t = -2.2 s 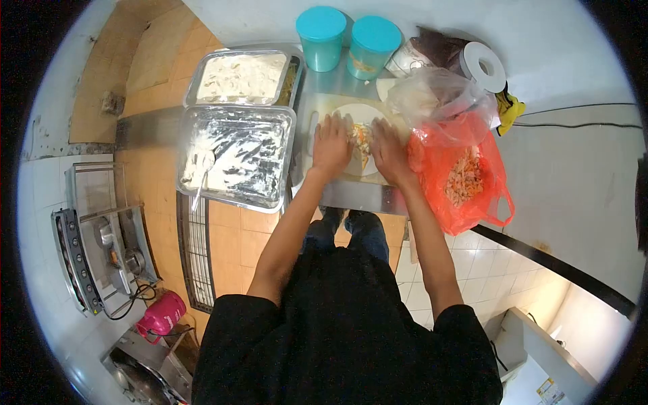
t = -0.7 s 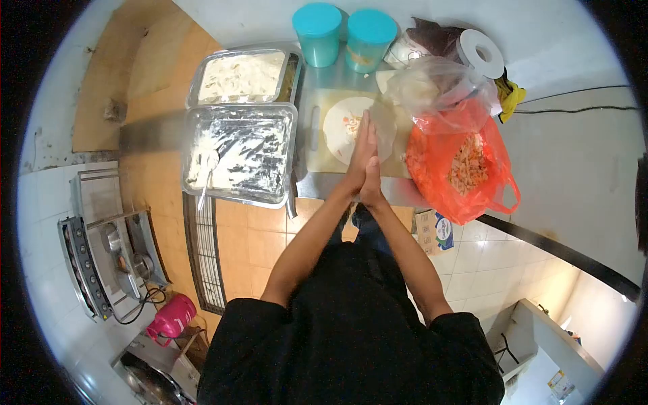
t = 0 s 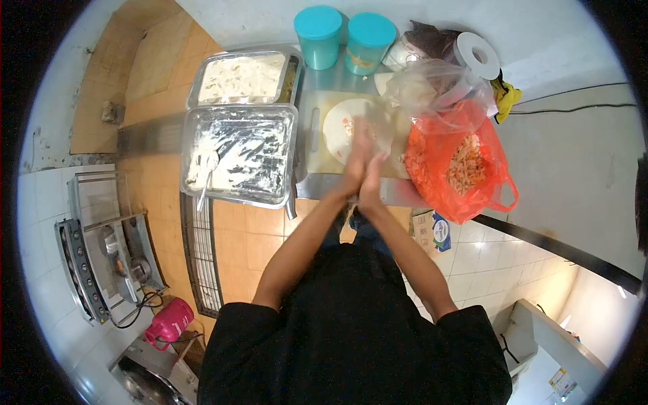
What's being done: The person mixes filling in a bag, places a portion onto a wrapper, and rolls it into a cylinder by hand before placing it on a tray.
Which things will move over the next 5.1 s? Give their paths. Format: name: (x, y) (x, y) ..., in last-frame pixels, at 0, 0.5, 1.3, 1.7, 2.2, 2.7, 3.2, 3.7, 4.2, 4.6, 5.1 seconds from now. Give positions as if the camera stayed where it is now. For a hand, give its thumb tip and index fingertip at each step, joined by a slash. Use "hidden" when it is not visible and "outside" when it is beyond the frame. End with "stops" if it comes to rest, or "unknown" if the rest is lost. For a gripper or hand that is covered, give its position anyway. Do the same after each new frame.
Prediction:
white spring roll wrapper with filling: (354, 132) (359, 133) (359, 131) (362, 125) (362, 122) (361, 115) (359, 112) (358, 119) stops
left hand: (367, 141)/(361, 121) (348, 166)/(351, 158) (350, 159)/(350, 154) (352, 127)/(351, 124) (347, 117)/(346, 114) (344, 116)/(341, 112) (353, 135)/(357, 117) (351, 136)/(353, 116) stops
right hand: (381, 153)/(372, 135) (381, 169)/(380, 163) (378, 158)/(379, 152) (378, 126)/(380, 123) (375, 114)/(375, 113) (361, 142)/(356, 122) (367, 140)/(357, 121) stops

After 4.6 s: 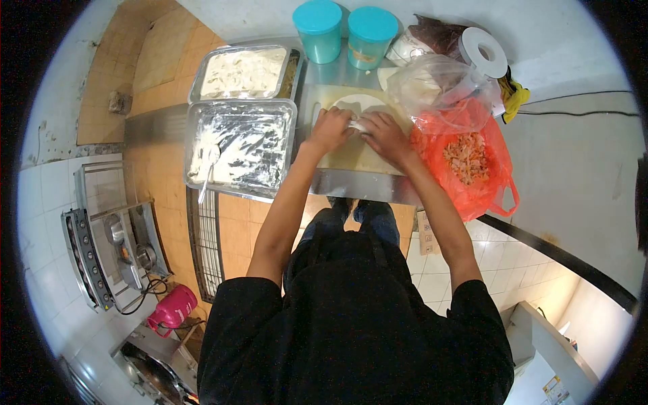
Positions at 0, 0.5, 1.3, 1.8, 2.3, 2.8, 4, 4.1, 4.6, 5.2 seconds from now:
left hand: (354, 129)/(352, 116) (352, 129)/(352, 115) (356, 131)/(362, 118) (355, 130)/(360, 116) (354, 127)/(356, 115) (353, 114)/(352, 105) (336, 109)/(338, 103) (338, 107)/(339, 104) (349, 108)/(345, 110) (346, 107)/(342, 104)
right hand: (365, 135)/(359, 115) (365, 133)/(358, 116) (370, 131)/(365, 112) (369, 136)/(366, 116) (367, 130)/(363, 115) (366, 120)/(363, 108) (366, 119)/(366, 109) (365, 119)/(366, 109) (366, 119)/(365, 108) (365, 112)/(365, 105)

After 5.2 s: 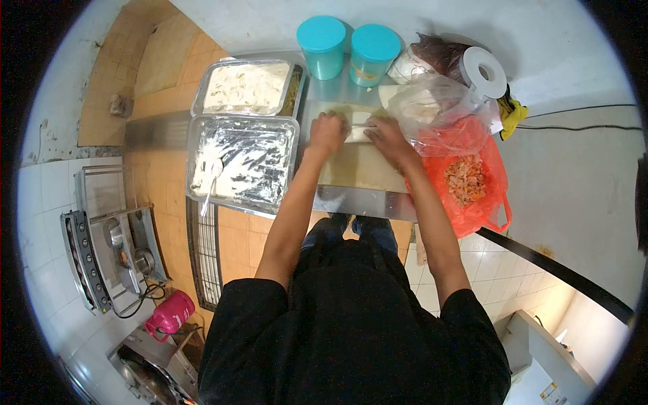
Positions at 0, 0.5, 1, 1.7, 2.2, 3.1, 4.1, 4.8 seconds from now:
white spring roll wrapper with filling: (357, 132) (362, 132) (355, 132) (352, 131) (363, 133) (361, 126) (349, 117) (352, 115)
left hand: (347, 125)/(343, 122) (355, 139)/(357, 126) (349, 138)/(350, 125) (343, 153)/(347, 133) (350, 139)/(357, 126) (352, 129)/(354, 118) (363, 136)/(361, 131) (363, 122)/(366, 119)
right hand: (366, 131)/(365, 123) (368, 130)/(368, 118) (359, 147)/(362, 122) (356, 145)/(359, 118) (368, 142)/(369, 122) (366, 136)/(363, 116) (365, 116)/(360, 102) (362, 122)/(364, 110)

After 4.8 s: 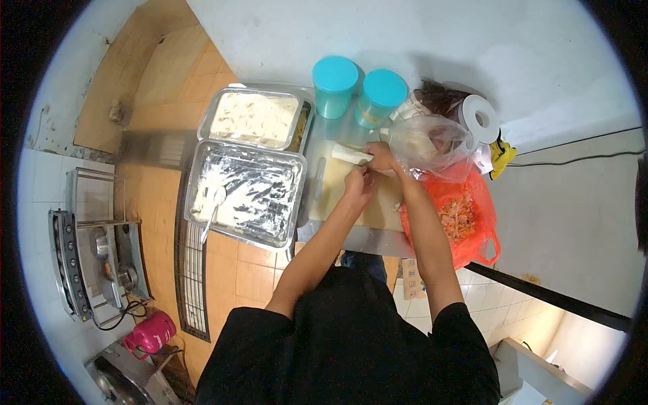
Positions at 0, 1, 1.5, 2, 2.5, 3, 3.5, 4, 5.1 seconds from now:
white spring roll wrapper with filling: (353, 155) (355, 199) (362, 210) (359, 211) (354, 208) (366, 214) (363, 202) (360, 200) (350, 213)
left hand: (365, 163)/(367, 160) (356, 186)/(366, 189) (369, 204)/(373, 209) (364, 204)/(367, 209) (359, 201)/(368, 201) (362, 206)/(378, 207) (358, 196)/(367, 196) (362, 201)/(369, 201) (352, 189)/(362, 197)
right hand: (363, 162)/(365, 151) (376, 179)/(362, 187) (364, 178)/(355, 175) (365, 183)/(356, 173) (401, 182)/(382, 172) (381, 198)/(361, 197) (369, 187)/(358, 183) (361, 176)/(355, 170) (367, 200)/(362, 173)

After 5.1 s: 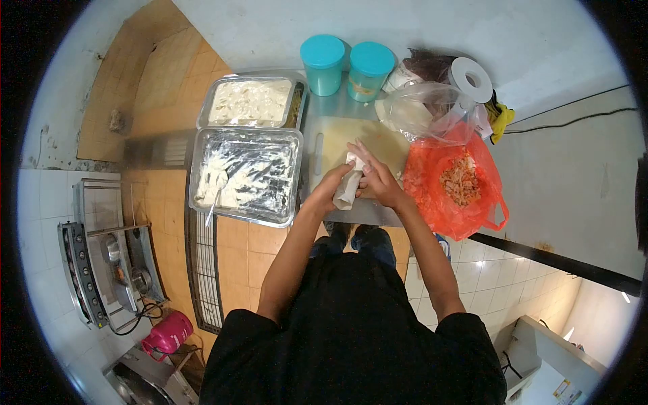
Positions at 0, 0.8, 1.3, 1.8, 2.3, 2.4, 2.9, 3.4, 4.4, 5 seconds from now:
white spring roll wrapper with filling: (349, 181) (354, 184) (359, 167) (364, 163) (367, 162) (365, 166) (360, 177) (364, 179) (384, 178) (375, 179)
left hand: (349, 158)/(361, 166) (359, 165)/(366, 170) (341, 167)/(350, 167) (352, 161)/(360, 161) (373, 186)/(355, 159) (365, 185)/(354, 160) (355, 183)/(357, 173) (354, 188)/(353, 179) (386, 202)/(385, 160) (390, 201)/(397, 166)
right hand: (363, 164)/(357, 139) (357, 157)/(344, 163) (365, 149)/(363, 141) (361, 153)/(367, 141) (365, 153)/(367, 141) (364, 154)/(365, 143) (364, 165)/(364, 152) (364, 167)/(367, 157) (397, 161)/(378, 153) (399, 160)/(382, 147)

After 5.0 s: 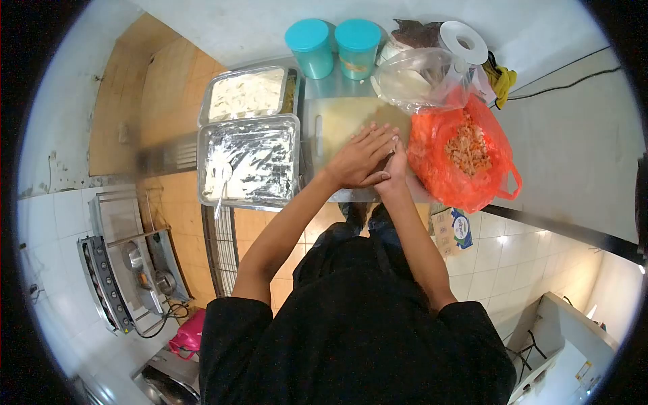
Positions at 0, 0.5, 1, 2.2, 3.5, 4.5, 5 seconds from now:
white spring roll wrapper with filling: (374, 153) (366, 154) (351, 135) (352, 140) (336, 243) (306, 167) (317, 158)
left hand: (391, 174)/(395, 137) (369, 145)/(373, 133) (342, 124)/(345, 112) (346, 129)/(344, 113) (327, 233)/(334, 225) (299, 163)/(301, 157) (311, 153)/(314, 150)
right hand: (397, 132)/(379, 120) (390, 134)/(370, 133) (391, 119)/(374, 122) (354, 166)/(362, 138) (358, 221)/(354, 225) (323, 158)/(322, 160) (314, 149)/(313, 150)

